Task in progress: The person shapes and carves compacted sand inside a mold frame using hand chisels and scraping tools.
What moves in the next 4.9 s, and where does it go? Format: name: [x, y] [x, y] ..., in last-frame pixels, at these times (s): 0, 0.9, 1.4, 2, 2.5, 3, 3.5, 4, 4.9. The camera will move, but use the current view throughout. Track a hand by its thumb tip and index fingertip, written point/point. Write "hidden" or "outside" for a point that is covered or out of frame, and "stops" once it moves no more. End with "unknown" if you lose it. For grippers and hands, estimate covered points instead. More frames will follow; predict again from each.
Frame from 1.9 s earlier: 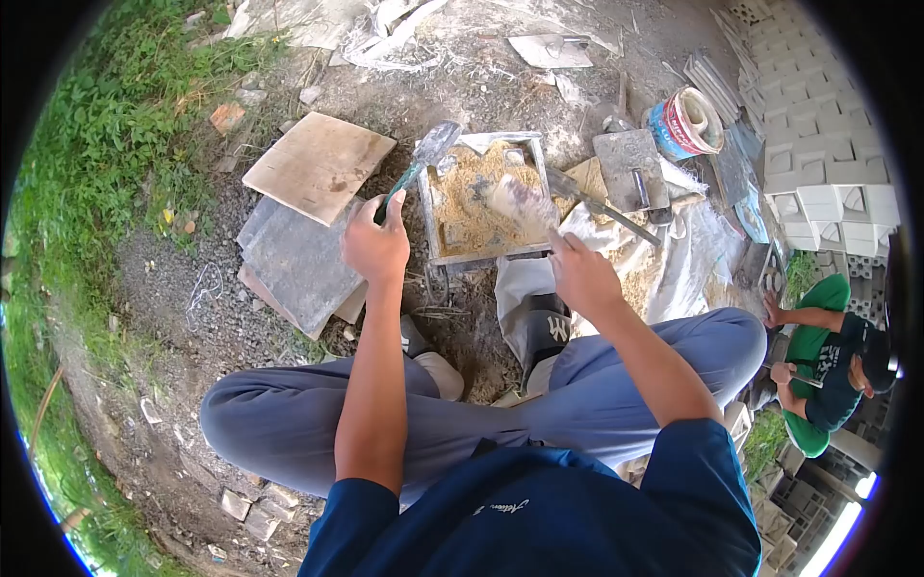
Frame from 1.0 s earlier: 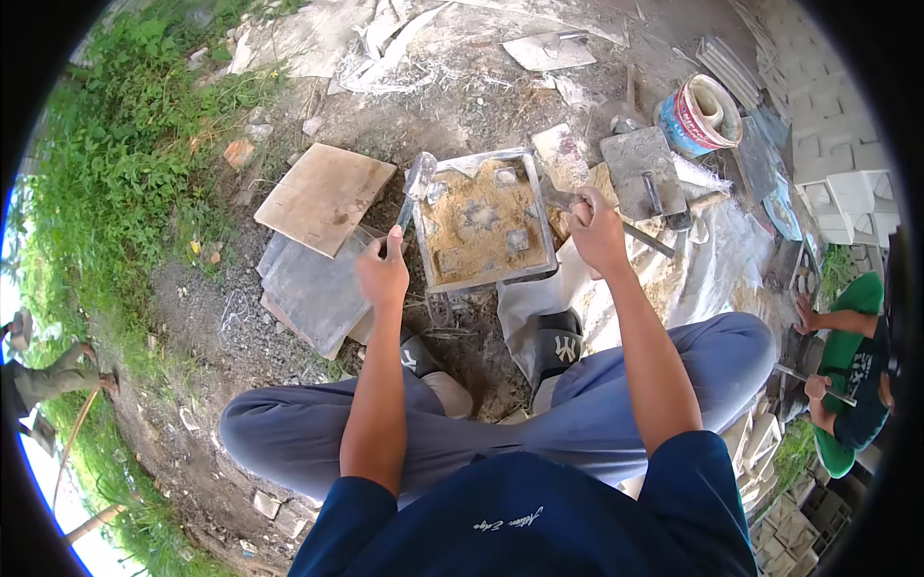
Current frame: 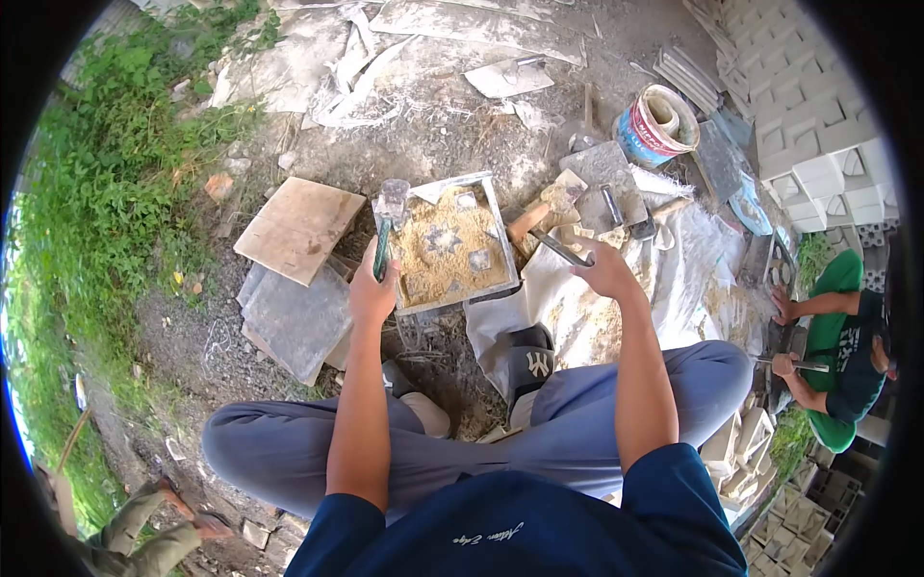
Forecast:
long flat metal tamper bar with block end: [562, 250] [556, 260] [557, 236] [491, 171] [469, 195] [484, 198] [488, 192] [478, 199] [484, 201]
left hand: [399, 260]/[376, 239] [424, 276]/[394, 242] [445, 289]/[418, 260] unknown
right hand: [573, 266]/[571, 244] [539, 255]/[534, 241] [588, 176]/[581, 214] [512, 139]/[502, 175] [475, 181]/[472, 203] [492, 186]/[492, 209] [491, 178]/[490, 208] [472, 192]/[479, 217] [469, 191]/[478, 218]

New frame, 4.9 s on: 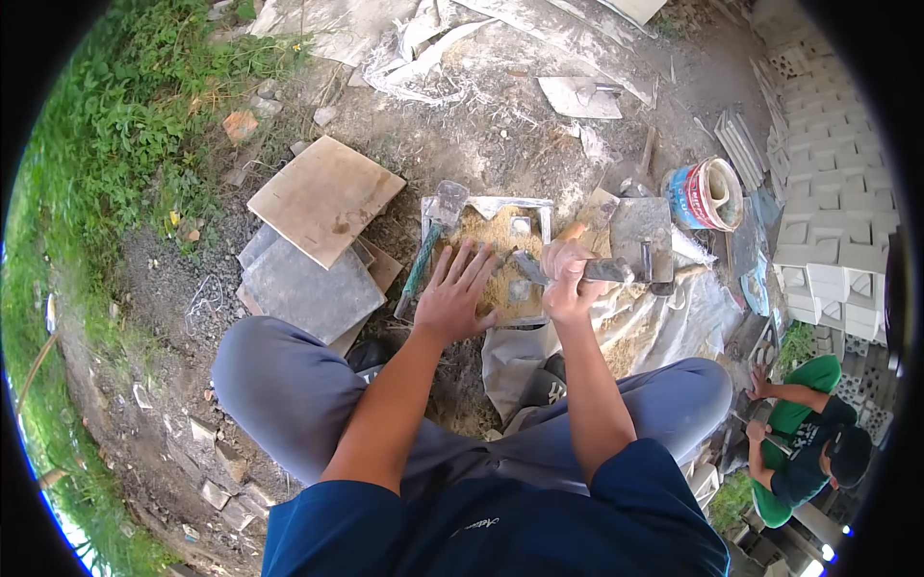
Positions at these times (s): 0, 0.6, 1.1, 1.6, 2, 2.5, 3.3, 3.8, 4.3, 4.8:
long flat metal tamper bar with block end: [576, 268] [581, 265] [569, 265] [582, 270] [587, 261] [576, 270] [584, 272] [587, 266] [571, 236] [553, 226]
right hand: [573, 261]/[561, 279] [575, 253]/[568, 277] [547, 235]/[547, 268] [566, 242]/[562, 280] [578, 226]/[572, 265] [556, 234]/[546, 270] [565, 240]/[563, 275] [565, 229]/[551, 266] [550, 201]/[548, 240] [527, 196]/[526, 231]

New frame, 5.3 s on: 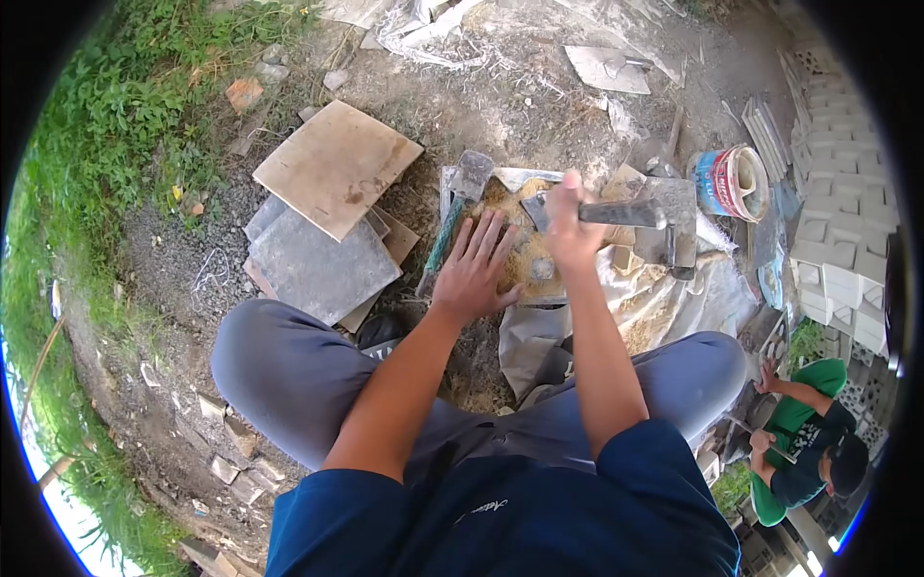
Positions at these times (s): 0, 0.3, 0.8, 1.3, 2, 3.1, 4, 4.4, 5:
long flat metal tamper bar with block end: [591, 212] [590, 216] [647, 208] [651, 237] [633, 231] [617, 234] [622, 230] [615, 233] [629, 235]
right hand: [565, 179]/[558, 215] [555, 185]/[553, 220] [677, 196]/[624, 198] [663, 199]/[636, 237] [629, 187]/[613, 228] [615, 191]/[599, 231] [620, 189]/[605, 233] [604, 195]/[594, 233] [722, 223]/[678, 243]

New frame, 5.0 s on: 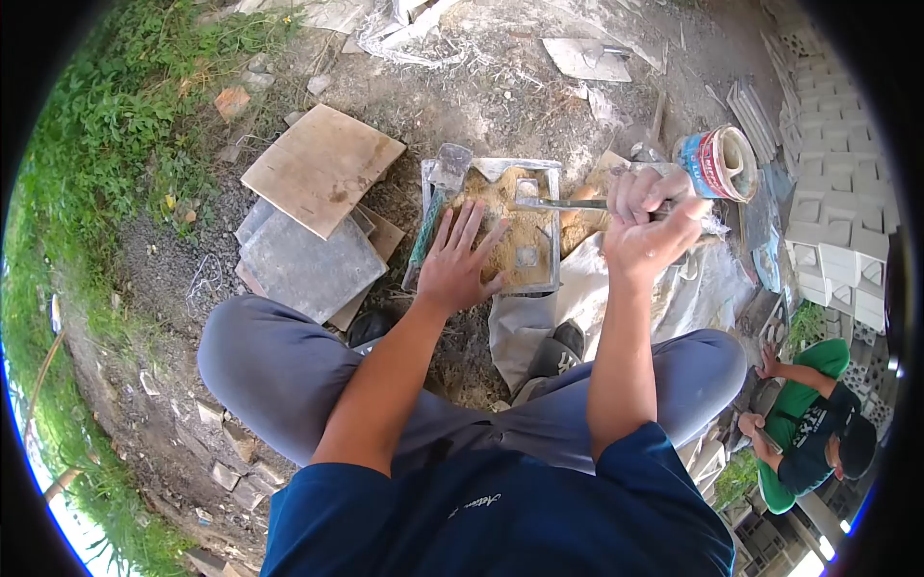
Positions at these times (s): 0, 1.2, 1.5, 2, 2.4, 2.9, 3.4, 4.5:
long flat metal tamper bar with block end: [599, 205] [597, 151] [600, 160] [589, 162] [608, 165] [595, 172] [599, 174] [551, 146]
right hand: [694, 183]/[652, 210] [639, 83]/[628, 127] [639, 93]/[627, 143] [621, 89]/[611, 142] [655, 99]/[640, 150] [629, 103]/[618, 155] [658, 114]/[641, 160] [631, 79]/[598, 129]

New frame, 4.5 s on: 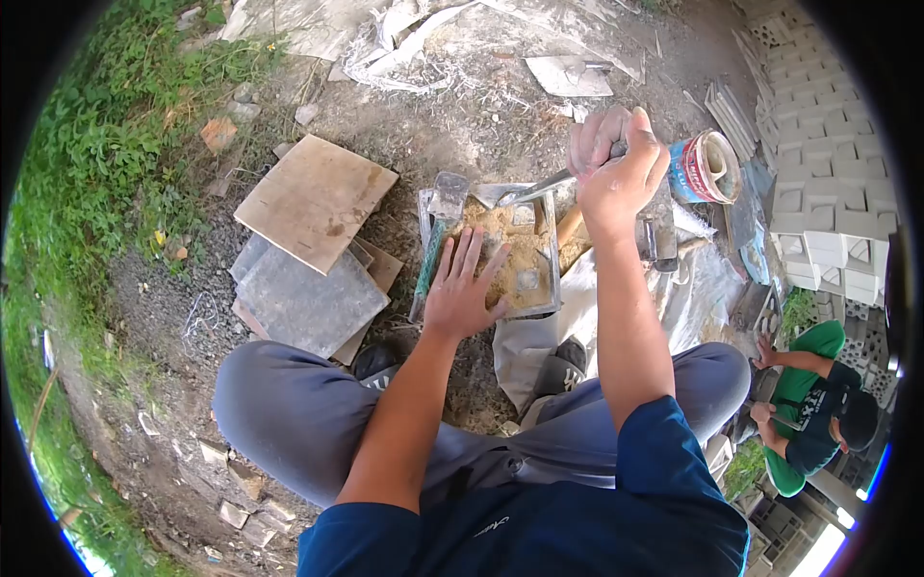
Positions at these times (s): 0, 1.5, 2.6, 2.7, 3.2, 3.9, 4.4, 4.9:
long flat metal tamper bar with block end: [562, 177] [566, 178] [581, 183] [590, 182] [584, 182] [582, 175] [570, 179] [594, 180]
right hand: [635, 109]/[606, 159] [629, 128]/[613, 165] [659, 142]/[642, 172] [672, 140]/[652, 172] [666, 146]/[644, 176] [655, 128]/[637, 164] [642, 129]/[622, 167] [674, 142]/[655, 174]

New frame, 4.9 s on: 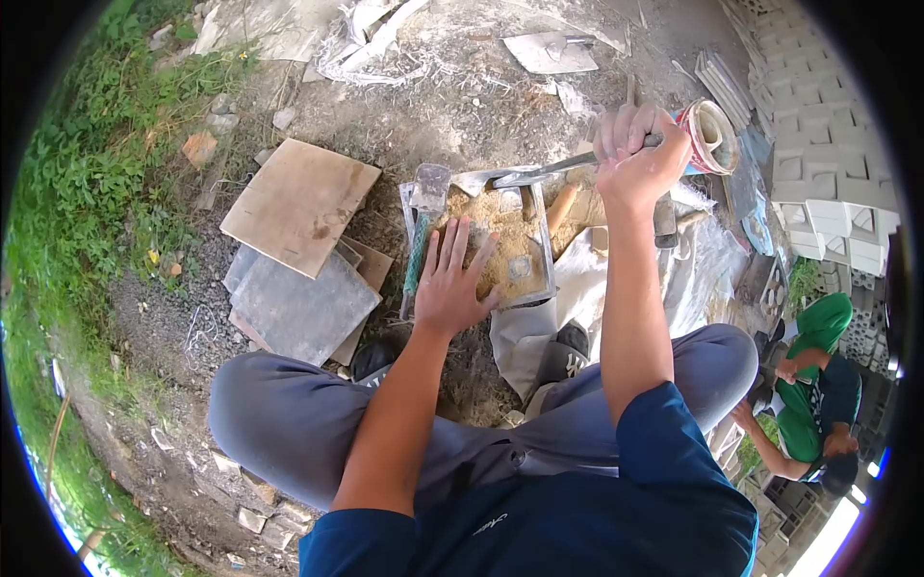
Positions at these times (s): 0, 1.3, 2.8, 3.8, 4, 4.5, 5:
long flat metal tamper bar with block end: [573, 162] [579, 179] [544, 162] [542, 174] [545, 185] [528, 183] [527, 182]
left hand: [498, 286]/[498, 231] [496, 285]/[496, 232] [492, 288]/[492, 233] [495, 286]/[496, 233] [495, 285]/[497, 235] [495, 290]/[504, 250] [495, 290]/[504, 252]
right hand: [659, 114]/[640, 150] [714, 158]/[683, 188] [641, 75]/[634, 126] [624, 107]/[614, 155] [640, 122]/[621, 172] [602, 118]/[593, 169] [603, 119]/[594, 163]

